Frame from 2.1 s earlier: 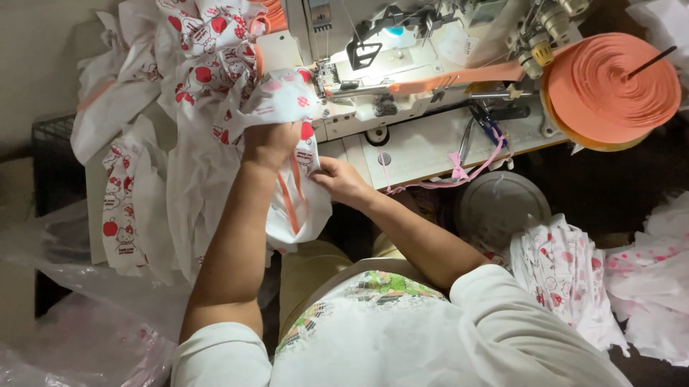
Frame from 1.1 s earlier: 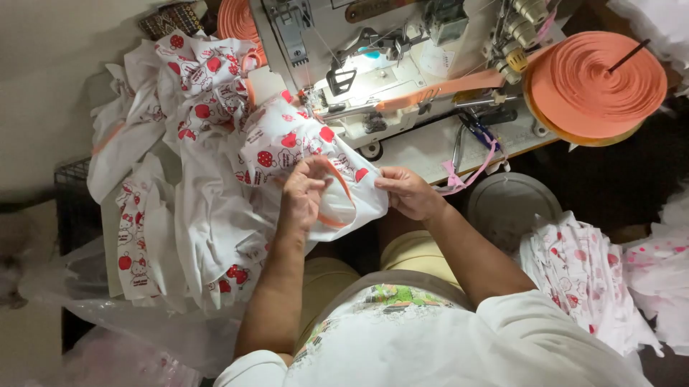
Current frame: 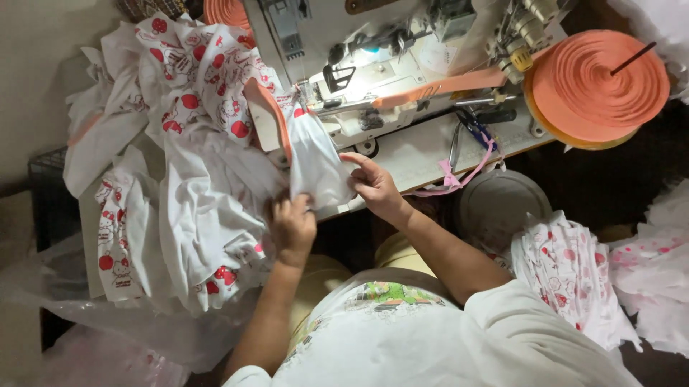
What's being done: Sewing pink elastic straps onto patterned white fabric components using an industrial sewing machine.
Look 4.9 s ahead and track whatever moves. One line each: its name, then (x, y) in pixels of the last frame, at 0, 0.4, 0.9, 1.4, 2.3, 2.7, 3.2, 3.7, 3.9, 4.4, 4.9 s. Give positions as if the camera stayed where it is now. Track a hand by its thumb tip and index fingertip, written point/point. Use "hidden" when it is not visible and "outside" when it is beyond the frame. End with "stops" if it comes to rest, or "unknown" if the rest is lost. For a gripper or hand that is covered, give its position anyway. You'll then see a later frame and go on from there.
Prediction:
white garment piece with red print: (291, 140) (257, 117) (244, 96) (225, 75) (187, 99) stops
white garment piece with red print: (213, 220) (213, 220) (213, 220) (213, 220) (201, 214) (156, 254) (173, 369) (288, 220) (293, 215) (305, 208) (314, 204)
left hand: (305, 213)/(308, 206) (250, 155)/(258, 151) (237, 147)/(237, 143) (217, 121)/(211, 106) (213, 199)/(207, 196) (241, 236)/(243, 224) (23, 348)/(29, 328) (274, 124)/(270, 125) (270, 148)/(279, 147) (288, 154)/(299, 139) (315, 140)/(305, 116)
right hand: (348, 180)/(341, 155) (331, 145)/(317, 132) (349, 163)/(338, 152) (354, 183)/(347, 178) (353, 181)/(346, 180) (303, 210)/(288, 173) (282, 273)/(248, 245) (332, 200)/(328, 196) (339, 193)/(338, 197) (347, 197)/(347, 200) (357, 187)/(355, 191)

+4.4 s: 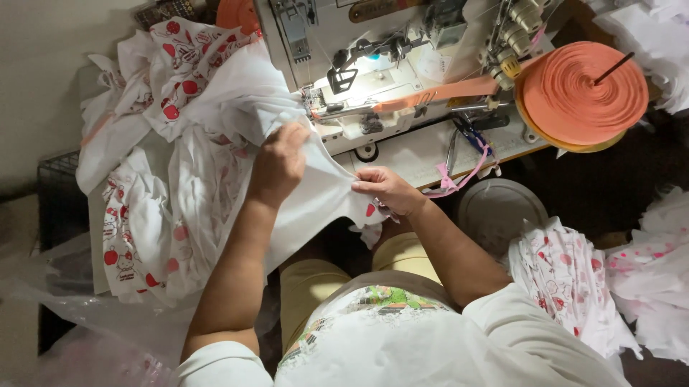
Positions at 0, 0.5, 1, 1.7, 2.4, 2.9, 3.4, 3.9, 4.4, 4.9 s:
white garment piece with red print: (312, 193) (321, 192) (307, 162) (308, 147) (326, 175) (313, 156) (296, 154) (277, 116) (244, 88) (226, 74)
left hand: (296, 148)/(307, 134) (322, 135)/(312, 113) (289, 192)/(277, 166) (329, 190)/(323, 176) (307, 221)/(317, 221) (319, 222)/(327, 218) (273, 143)/(272, 151) (316, 154)/(306, 136) (287, 112)/(287, 94) (250, 86)/(261, 56)
right hand: (351, 189)/(351, 192) (360, 181)/(358, 185) (352, 178)/(352, 184) (344, 175)/(344, 180) (421, 171)/(420, 168) (343, 168)/(343, 180) (341, 163)/(342, 179) (345, 172)/(338, 149) (325, 145)/(314, 131) (325, 153)/(317, 128)

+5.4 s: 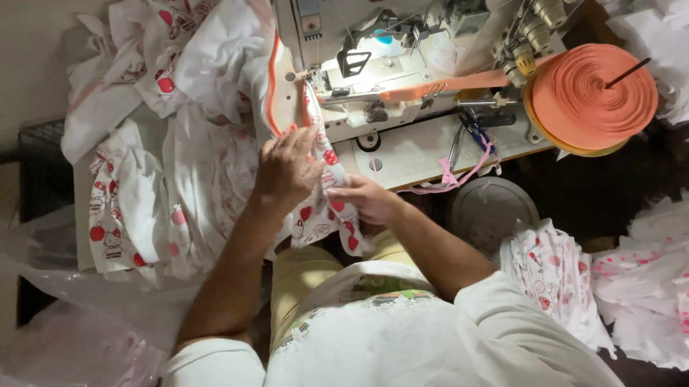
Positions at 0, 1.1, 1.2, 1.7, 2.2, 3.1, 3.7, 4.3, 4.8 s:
white garment piece with red print: (285, 145) (268, 149) (274, 152) (288, 138) (297, 129) (294, 112) (271, 84) (241, 70) (221, 83)
left hand: (316, 164)/(315, 133) (285, 142)/(288, 131) (300, 133)/(314, 115) (325, 126)/(317, 104) (325, 170)/(318, 132) (318, 190)/(326, 179) (257, 89)/(264, 92) (236, 114)/(232, 110) (203, 173)/(193, 169)
right hand: (336, 188)/(329, 185) (306, 178)/(310, 182) (310, 171)/(317, 175) (371, 161)/(371, 165) (364, 171)/(367, 171) (348, 169)/(343, 145) (326, 124)/(321, 119) (359, 180)/(347, 166) (348, 187)/(338, 175)

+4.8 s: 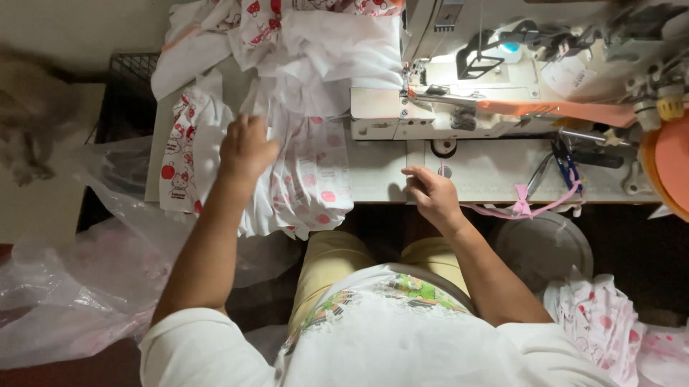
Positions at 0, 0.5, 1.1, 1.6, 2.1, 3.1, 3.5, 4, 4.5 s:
white garment piece with red print: (285, 167) (258, 175) (252, 253) (295, 198) (350, 175) (370, 153) (384, 122) (389, 114) (393, 155)
left hand: (273, 139)/(264, 133) (232, 160)/(224, 150) (95, 188)/(125, 166) (300, 157)/(312, 148) (359, 112)/(364, 108) (392, 129)/(394, 110) (361, 147)/(350, 119) (377, 95)/(374, 82) (364, 198)/(372, 202)
right hand: (409, 187)/(403, 173) (385, 196)/(377, 173) (358, 213)/(353, 208) (355, 223)/(359, 218) (386, 188)/(385, 182) (425, 182)/(424, 188) (421, 182)/(420, 190) (413, 137)/(414, 130) (484, 187)/(485, 180)

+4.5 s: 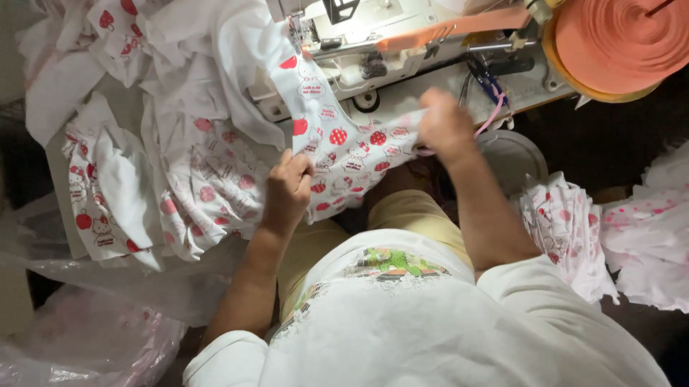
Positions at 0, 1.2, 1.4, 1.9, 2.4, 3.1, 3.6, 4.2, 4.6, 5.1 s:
white garment piece with red print: (312, 124) (268, 68) (260, 59) (223, 33) (209, 19) (281, 120) (233, 149) (263, 126) (274, 113) (281, 105)
left hand: (302, 176)/(310, 178) (250, 39)/(253, 17) (297, 84)/(288, 61) (264, 27)/(263, 6) (239, 87)/(230, 77) (306, 230)/(303, 227) (272, 195)/(268, 201) (291, 99)/(290, 71) (304, 93)/(301, 67) (299, 101)/(285, 72)
right hand: (415, 127)/(415, 119) (327, 105)/(329, 116) (332, 111)/(333, 119) (317, 85)/(311, 75) (339, 111)/(328, 99) (369, 143)/(387, 144) (292, 180)/(286, 158) (337, 147)/(336, 149) (362, 124)/(364, 125) (360, 147)/(355, 146)

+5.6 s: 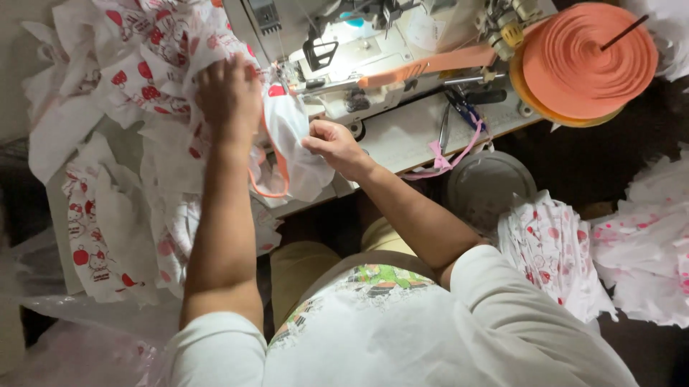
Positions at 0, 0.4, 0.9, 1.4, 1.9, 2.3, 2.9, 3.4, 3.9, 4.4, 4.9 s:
white garment piece with red print: (264, 118) (264, 136) (272, 160) (268, 167) (260, 141) (228, 94) (163, 92) (169, 96) stops
white garment piece with red print: (172, 215) (172, 215) (172, 215) (172, 215) (172, 215) (172, 215) (172, 215) (175, 227) (91, 229) (111, 283) (283, 186)
left hand: (249, 75)/(245, 60) (285, 202)/(291, 184) (278, 199)/(267, 193) (269, 213)/(277, 198) (239, 152)/(252, 142) (207, 72)/(222, 63) (153, 88)/(167, 63) (191, 190)/(185, 181) (128, 195)/(116, 181) (131, 160)/(114, 138) (279, 123)/(284, 114)
right hand: (300, 142)/(316, 145) (310, 159)/(306, 150) (314, 168)/(308, 142) (325, 173)/(316, 142) (324, 140)/(314, 127) (308, 115)/(300, 109) (337, 167)/(326, 161) (289, 190)/(281, 188) (171, 183)/(170, 137) (297, 218)/(273, 211) (320, 171)/(317, 171)

